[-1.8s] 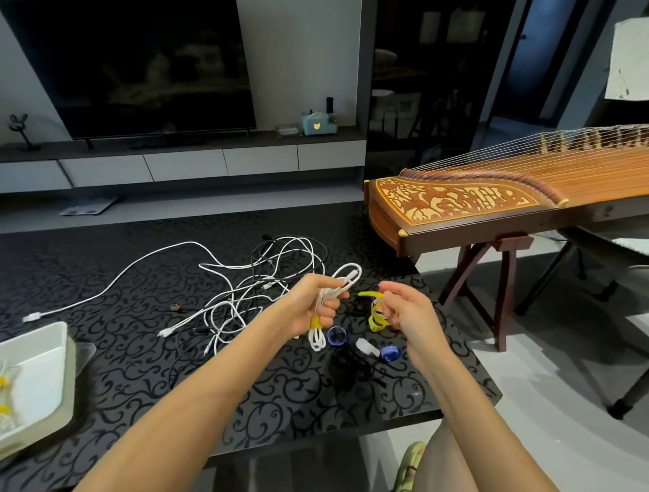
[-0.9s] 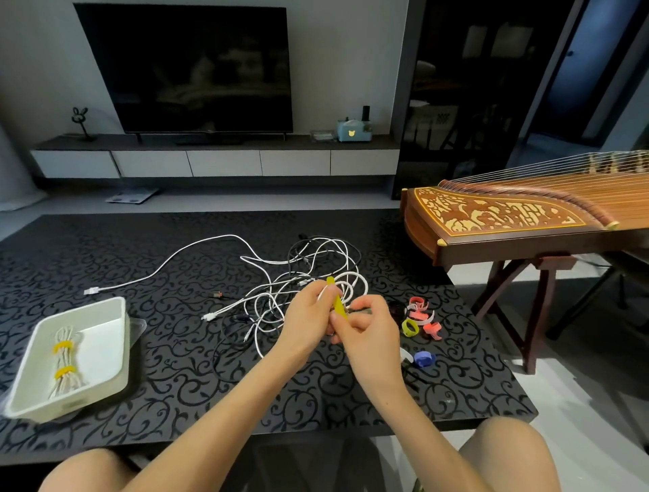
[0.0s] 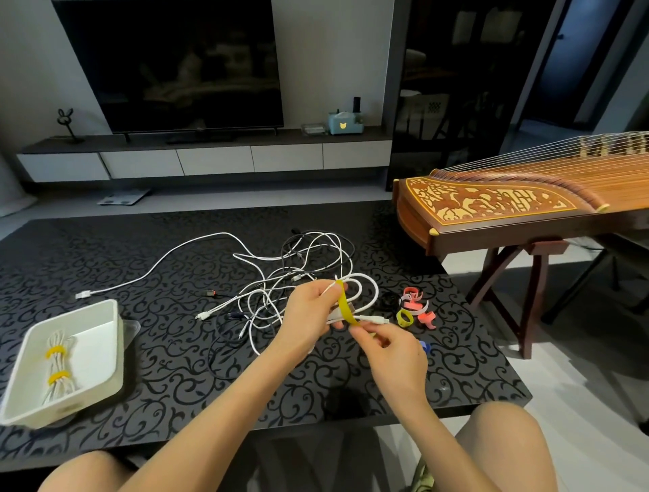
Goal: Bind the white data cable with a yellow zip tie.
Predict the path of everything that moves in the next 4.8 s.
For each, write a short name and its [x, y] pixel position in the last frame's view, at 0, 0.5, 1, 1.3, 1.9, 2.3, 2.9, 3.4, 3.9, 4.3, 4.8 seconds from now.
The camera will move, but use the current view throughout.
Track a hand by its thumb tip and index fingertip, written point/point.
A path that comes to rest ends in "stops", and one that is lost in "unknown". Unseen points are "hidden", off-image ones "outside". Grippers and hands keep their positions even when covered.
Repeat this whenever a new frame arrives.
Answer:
white data cable: [345, 302] [356, 304] [357, 314] [369, 337] [364, 340] [362, 345] [376, 358] [373, 355] [373, 337] [346, 344] [333, 322]
yellow cable tie: [345, 304] [350, 296] [354, 308] [361, 323] [357, 324] [355, 330] [371, 335] [365, 326] [369, 319] [356, 334] [349, 315]
left hand: [339, 285]/[346, 301] [352, 276]/[345, 299] [364, 290]/[351, 313] [369, 305]/[362, 327] [361, 302]/[352, 329] [365, 309]/[341, 334] [362, 342]/[350, 363] [369, 348]/[368, 346] [362, 320]/[361, 330] [360, 328]/[353, 332] [341, 317]/[338, 314]
right hand: [350, 324]/[349, 329] [349, 318]/[347, 327] [369, 307]/[368, 308] [367, 303]/[367, 307] [370, 300]/[365, 306] [360, 302]/[358, 319] [359, 276]/[367, 285] [362, 278]/[367, 289] [384, 284]/[374, 273] [365, 334]/[359, 328] [362, 334]/[353, 336]

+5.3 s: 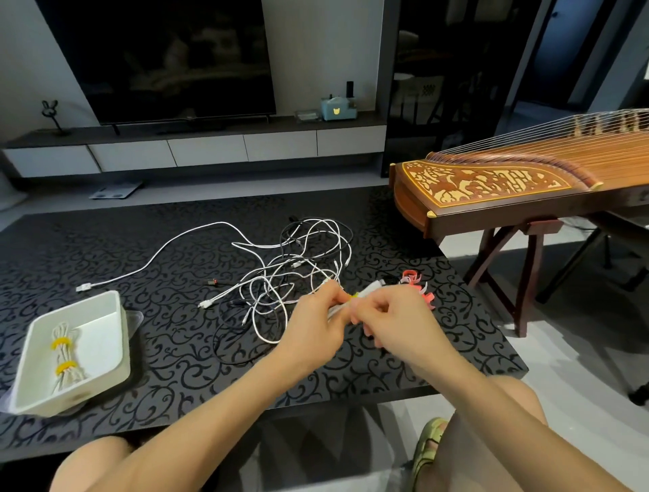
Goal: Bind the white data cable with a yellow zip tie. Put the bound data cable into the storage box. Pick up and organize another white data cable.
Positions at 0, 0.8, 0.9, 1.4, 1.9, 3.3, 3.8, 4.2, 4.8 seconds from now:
white data cable: [343, 305] [347, 313] [346, 312] [350, 303] [347, 304] [108, 334] stops
yellow cable tie: [352, 297] [357, 297] [358, 297] [356, 299] [343, 305] [110, 333] stops
white data cable: hidden hidden hidden hidden hidden [268, 289] [269, 250] outside [252, 122]
left hand: [351, 303]/[349, 311] [355, 296]/[338, 299] [355, 296]/[341, 301] [347, 296]/[326, 294] [322, 320]/[331, 316] [236, 315]/[220, 315] [212, 313]/[217, 308] [186, 265]/[176, 258] [199, 176]/[205, 199]
right hand: [350, 298]/[362, 330] [360, 319]/[341, 291] [356, 310]/[350, 305] [363, 307]/[360, 318] [338, 302]/[338, 314] [304, 331]/[295, 332] [265, 239]/[270, 248] outside [288, 60]/[281, 77]

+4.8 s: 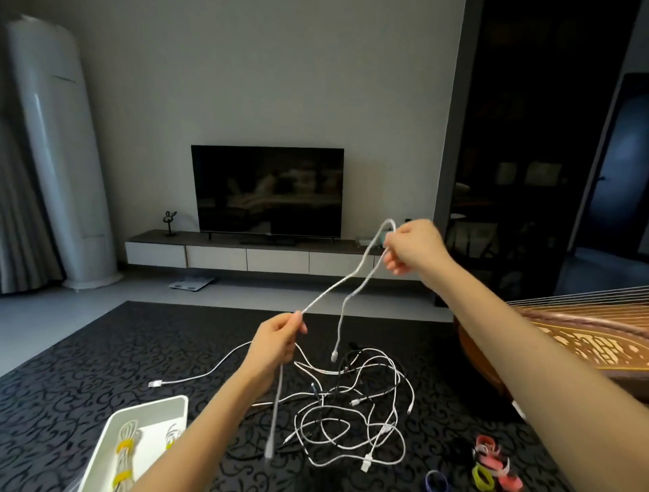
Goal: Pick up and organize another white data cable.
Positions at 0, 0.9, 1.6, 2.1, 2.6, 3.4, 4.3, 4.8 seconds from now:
white data cable: [350, 274] [343, 315] [283, 357] [292, 358] [321, 382] [304, 338] [332, 398] [338, 437]
left hand: [302, 314]/[304, 335] [317, 322]/[331, 336] [241, 265]/[247, 284] [333, 315]/[326, 347] [339, 383]/[351, 382] [313, 308]/[313, 312] [367, 409]/[361, 410] [369, 424]/[369, 445]
right hand: [391, 239]/[384, 250] [350, 288]/[330, 311] [327, 435]/[327, 456] [312, 351]/[317, 361] [334, 333]/[332, 338] [330, 385]/[306, 397] [344, 384]/[364, 358] [369, 400]/[368, 416]

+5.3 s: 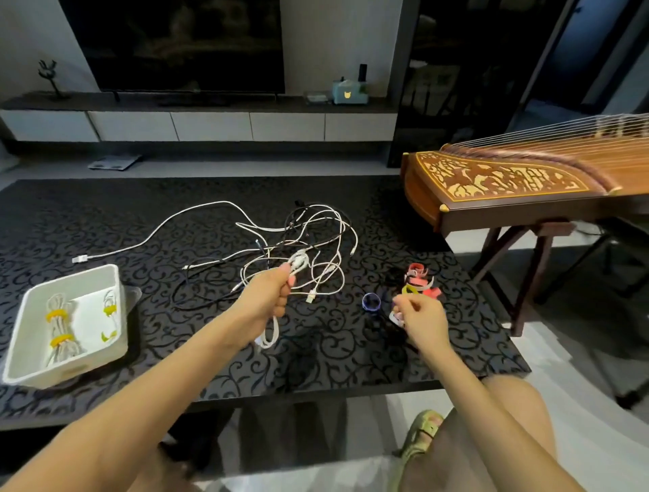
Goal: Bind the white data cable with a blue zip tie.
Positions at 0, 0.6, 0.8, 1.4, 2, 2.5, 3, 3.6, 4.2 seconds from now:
white data cable: [281, 297] [314, 294] [325, 295] [349, 277] [336, 261] [332, 259] [310, 258] [298, 253] [292, 274]
blue cable tie: [371, 302] [366, 285] [363, 268] [376, 258] [362, 246] [361, 250] [337, 240] [324, 235] [331, 216]
bunch of black cable ties: [383, 330] [367, 308] [362, 301] [377, 287] [382, 283] hidden hidden [389, 305] [389, 305]
left hand: [289, 263]/[292, 282] [336, 278]/[318, 280] [350, 277]/[340, 287] [373, 271]/[373, 274] [350, 248]/[356, 253] [357, 253]/[351, 255] [339, 237]/[327, 255] [320, 226]/[325, 237] [298, 223]/[318, 250]
right hand: [395, 298]/[392, 313] [362, 282]/[372, 298] [362, 270]/[358, 277] [374, 262]/[368, 267] [370, 284]/[367, 281] [349, 254]/[348, 243] [342, 233]/[338, 232] [322, 259]/[310, 258] [338, 233]/[322, 217]

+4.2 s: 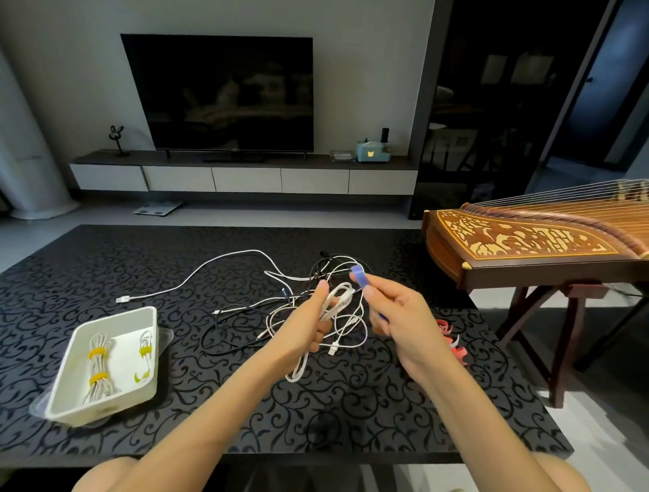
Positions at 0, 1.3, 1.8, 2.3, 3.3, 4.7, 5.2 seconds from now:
white data cable: [319, 327] [366, 336] [369, 347] [368, 347] [353, 386] [365, 353] [343, 345]
blue cable tie: [360, 277] [368, 318] [369, 330] [367, 332] [377, 345] [376, 333] [371, 353]
left hand: [327, 279]/[345, 305] [365, 308]/[355, 332] [374, 318]/[362, 344] [370, 319]/[363, 344] [375, 368]/[369, 390] [364, 327]/[376, 338] [345, 340]/[344, 337]
right hand: [364, 290]/[350, 275] [384, 304]/[370, 289] [379, 310]/[379, 313] [383, 296]/[376, 314] [365, 286]/[370, 300] [399, 297]/[399, 297] [393, 367]/[400, 383]

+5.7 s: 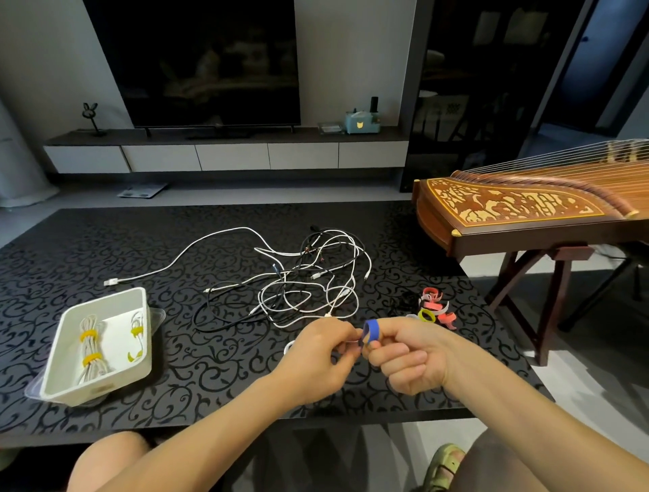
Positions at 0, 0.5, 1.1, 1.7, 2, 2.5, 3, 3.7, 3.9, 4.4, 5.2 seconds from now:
white data cable: [335, 342] [331, 337] [324, 332] [333, 309] [329, 322] [335, 323] [362, 300] [359, 333] [350, 329] [366, 335] [340, 331]
blue cable tie: [371, 331] [358, 314] [351, 306] [373, 297] [358, 287] [360, 286] [362, 301] [369, 354] [356, 355] [355, 368] hidden
blue cable tie: [438, 347] [438, 347] [438, 347] [438, 347] [438, 347] [438, 347] [438, 347] [438, 347] [438, 347] [415, 334] [356, 344]
left hand: [356, 341]/[355, 340] [349, 308]/[351, 315] [340, 303]/[346, 309] [361, 294]/[357, 300] [355, 295]/[339, 294] [350, 292]/[323, 284] [362, 307]/[352, 308] [354, 302]/[371, 315] [355, 299]/[359, 319] [395, 325]/[395, 330] [367, 348]/[343, 348]
right hand: [356, 341]/[377, 343] [393, 309]/[376, 295] [350, 320]/[344, 344] [372, 293]/[355, 297] [394, 288]/[381, 265] [358, 293]/[352, 314] [368, 282]/[355, 303] [373, 365]/[366, 347] [448, 337]/[454, 326] [418, 336]/[414, 338] [368, 337]/[382, 352]

